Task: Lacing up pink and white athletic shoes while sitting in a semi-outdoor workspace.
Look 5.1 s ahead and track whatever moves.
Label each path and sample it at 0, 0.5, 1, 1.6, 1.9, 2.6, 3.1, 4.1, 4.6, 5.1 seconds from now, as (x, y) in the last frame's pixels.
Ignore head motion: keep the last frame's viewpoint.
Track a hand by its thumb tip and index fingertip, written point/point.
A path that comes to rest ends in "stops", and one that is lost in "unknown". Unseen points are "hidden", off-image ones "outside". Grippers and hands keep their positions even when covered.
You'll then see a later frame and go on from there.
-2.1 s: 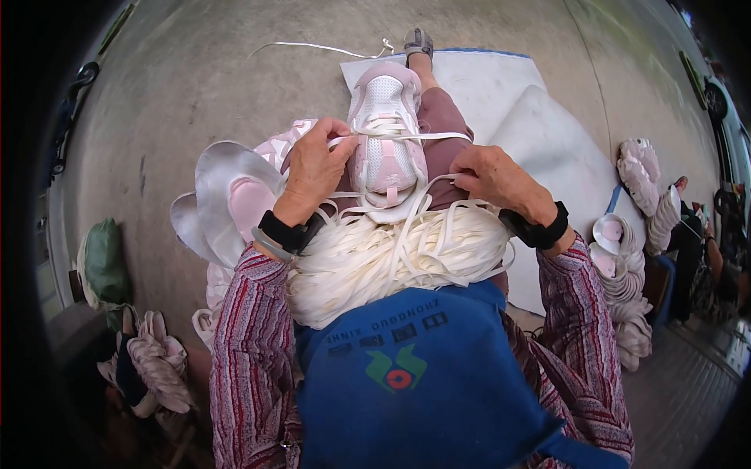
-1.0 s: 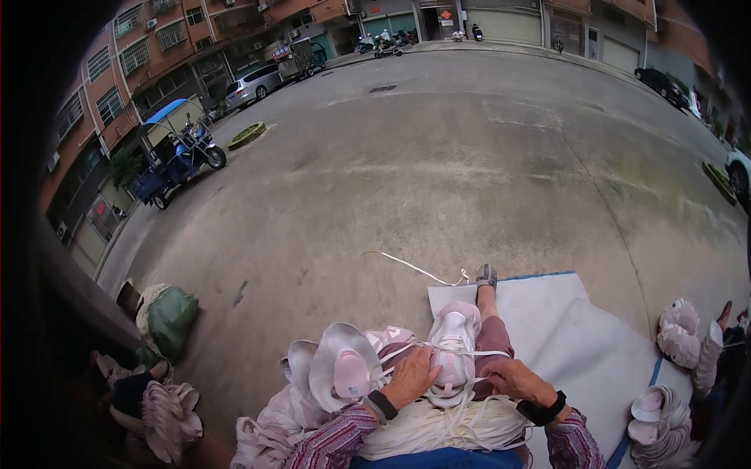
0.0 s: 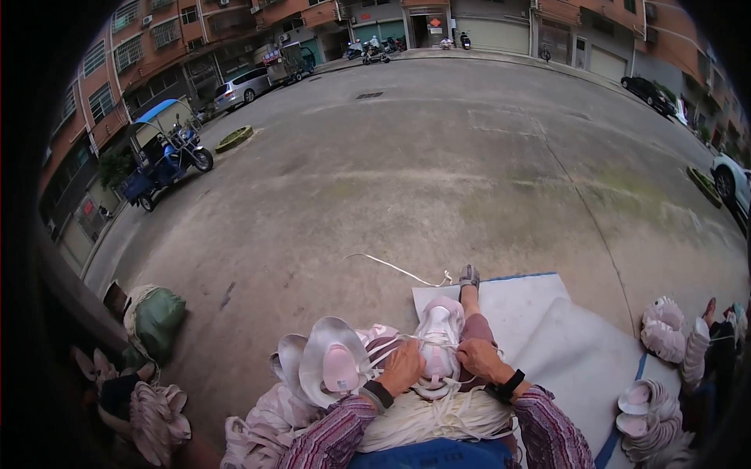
white shoelace: (442, 344) (440, 340) (440, 342) (440, 340) (439, 340) (438, 340) (439, 338) (439, 340) (438, 340) (427, 338)
right hand: (459, 351)/(460, 353) (454, 348)/(458, 349) (451, 347)/(454, 348) (450, 348)/(453, 351) (450, 348)/(454, 350) (453, 349)/(454, 349) (455, 348)/(457, 348) (456, 350)/(457, 348) (456, 350)/(457, 348) (426, 352)/(429, 347)

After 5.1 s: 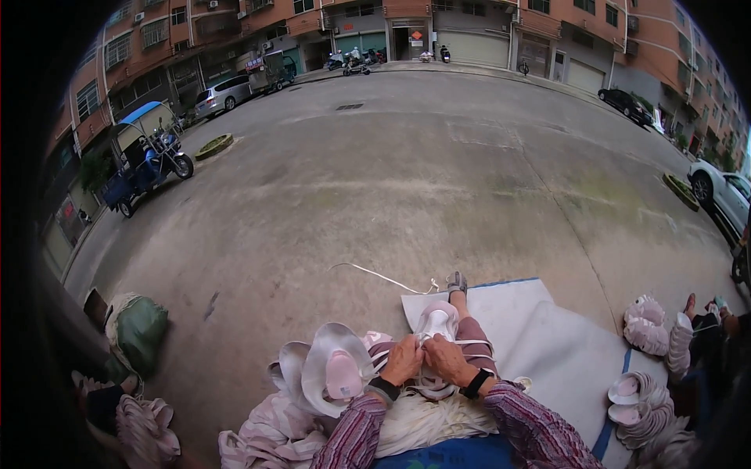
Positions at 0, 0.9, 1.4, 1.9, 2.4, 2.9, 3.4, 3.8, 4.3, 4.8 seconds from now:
white shoelace: (425, 340) (437, 344) (450, 337) (440, 344) (438, 338) (441, 341) (439, 339) (442, 340) (450, 335) (442, 344)
left hand: (420, 347)/(415, 344) (429, 355)/(428, 349) (458, 382)/(453, 389) (438, 355)/(435, 357) (438, 348)/(441, 346) (439, 352)/(443, 351) (439, 352)/(437, 353) (436, 352)/(432, 350) (503, 408)/(501, 410) (433, 350)/(441, 368)
right hand: (425, 353)/(427, 348) (449, 360)/(451, 360) (484, 342)/(481, 337) (453, 346)/(453, 346) (452, 346)/(452, 344) (454, 343)/(450, 343) (450, 357)/(451, 340) (452, 360)/(453, 336) (441, 390)/(431, 377) (414, 441)/(416, 432)

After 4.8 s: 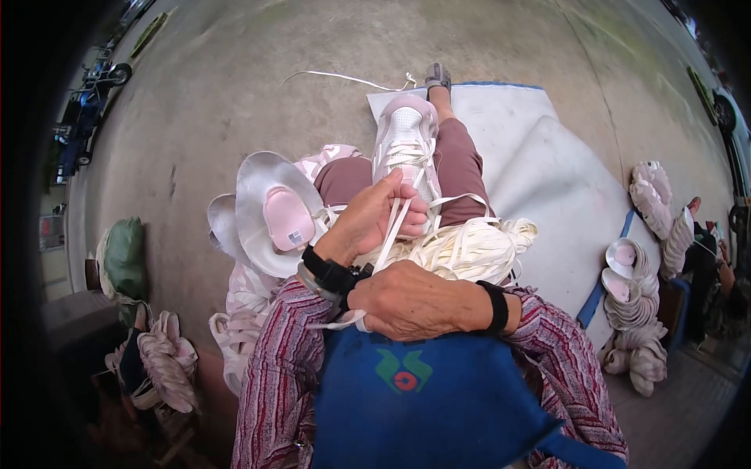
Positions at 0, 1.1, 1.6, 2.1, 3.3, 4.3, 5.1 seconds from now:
white shoelace: (407, 166) (404, 159) (396, 171) (387, 196) (393, 179) (392, 164) (403, 161)
left hand: (396, 173)/(410, 200) (382, 247)/(388, 264) (413, 251)/(419, 266) (187, 266)/(175, 235) (159, 282)/(166, 264) (322, 194)/(331, 193) (385, 174)/(379, 176)
right hand: (371, 326)/(375, 311) (431, 183)/(423, 167) (416, 206)/(403, 196) (610, 107)/(590, 118) (439, 260)/(456, 255) (417, 201)/(417, 212) (410, 199)/(409, 213)

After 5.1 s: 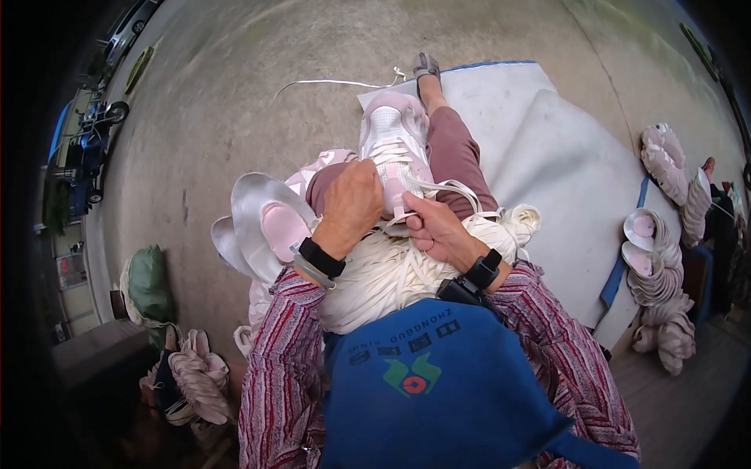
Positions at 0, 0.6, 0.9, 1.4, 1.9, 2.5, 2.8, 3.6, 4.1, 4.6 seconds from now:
pink and white shoe upper: (394, 159) (398, 159) (398, 157) (399, 157) (390, 157) (384, 146) (389, 157) (391, 155) (390, 161) (385, 149)
white shoelace: (392, 157) (395, 158) (395, 154) (399, 155) (391, 151) (385, 142) (389, 153) (390, 152) (391, 160) (393, 161)
left hand: (375, 174)/(370, 175) (379, 172)/(371, 174) (388, 173)/(385, 173) (388, 170)/(386, 162) (394, 217)/(393, 216) (392, 192)/(404, 192) (395, 190)/(410, 185) (395, 190)/(409, 181) (401, 206)/(421, 207) (414, 177)/(431, 183)
right hand: (405, 195)/(406, 208) (405, 196)/(403, 209) (405, 197)/(405, 209) (401, 209)/(405, 222) (408, 184)/(414, 178) (404, 161)/(411, 160) (410, 174)/(411, 170) (407, 172)/(415, 172) (429, 163)/(435, 159) (462, 236)/(462, 234)

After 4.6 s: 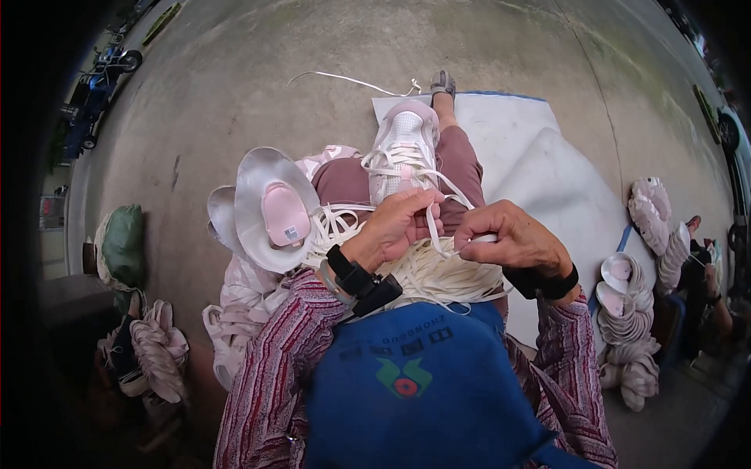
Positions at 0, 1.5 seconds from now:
left hand: (427, 190)/(441, 199) (396, 174)/(393, 169)
right hand: (468, 252)/(467, 250) (426, 175)/(425, 173)

